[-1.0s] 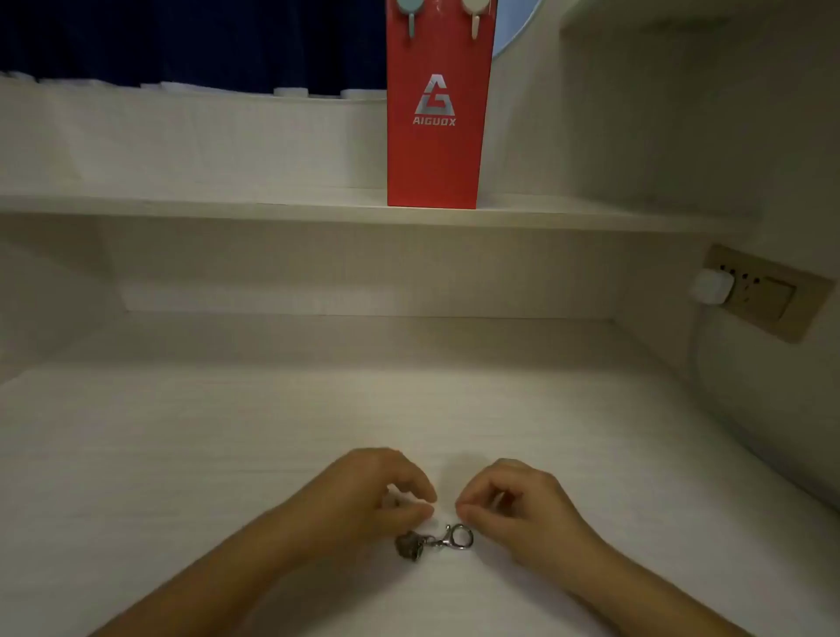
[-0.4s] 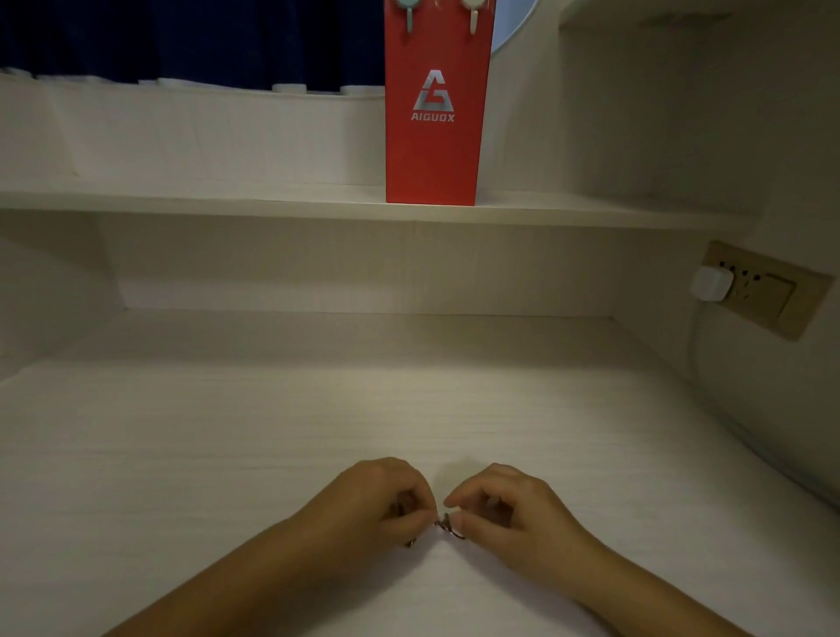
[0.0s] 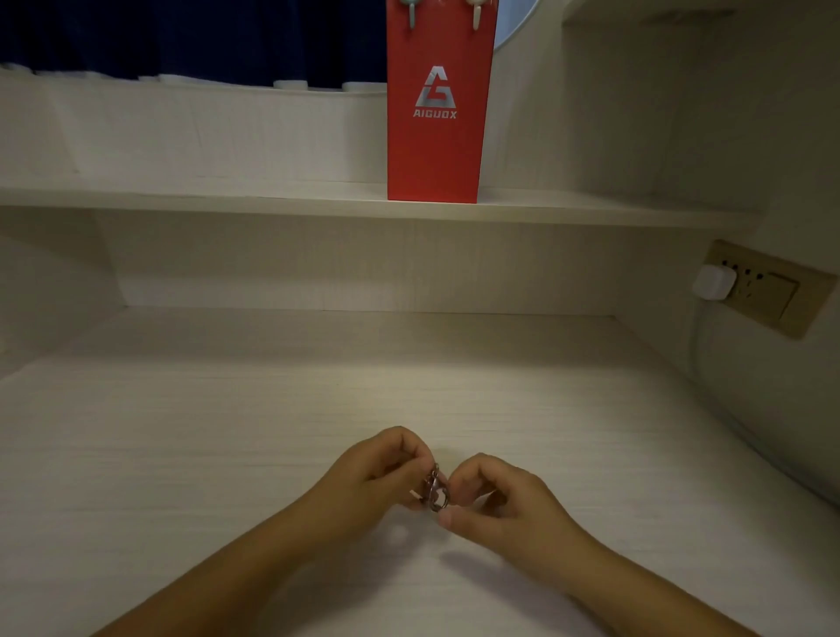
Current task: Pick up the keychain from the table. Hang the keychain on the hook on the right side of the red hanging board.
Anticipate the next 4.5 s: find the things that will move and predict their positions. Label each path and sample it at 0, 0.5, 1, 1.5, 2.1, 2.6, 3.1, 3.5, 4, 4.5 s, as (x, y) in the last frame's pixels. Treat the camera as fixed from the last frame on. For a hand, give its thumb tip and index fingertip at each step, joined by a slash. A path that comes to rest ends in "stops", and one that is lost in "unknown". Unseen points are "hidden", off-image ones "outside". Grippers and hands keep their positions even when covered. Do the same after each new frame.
metal keychain with key: (433, 486) (432, 445) (464, 332) (460, 199) (461, 104) (464, 66) (471, 71) (472, 79) (466, 89) (475, 88)
left hand: (427, 461)/(432, 474) (426, 417)/(435, 432) (457, 359)/(466, 353) (455, 208)/(458, 209) (464, 133)/(460, 124) (458, 89)/(451, 87) (460, 97)/(458, 92) (462, 106)/(455, 102) (462, 109)/(452, 111) (464, 109)/(450, 115)
right hand: (432, 516)/(443, 504) (448, 435)/(459, 444) (462, 273)/(469, 277) (460, 139)/(465, 137) (466, 45)/(468, 41) (483, 9)/(490, 9) (486, 5)/(498, 4) (480, 12)/(506, 18) (473, 38)/(482, 46) (478, 88)/(488, 96)

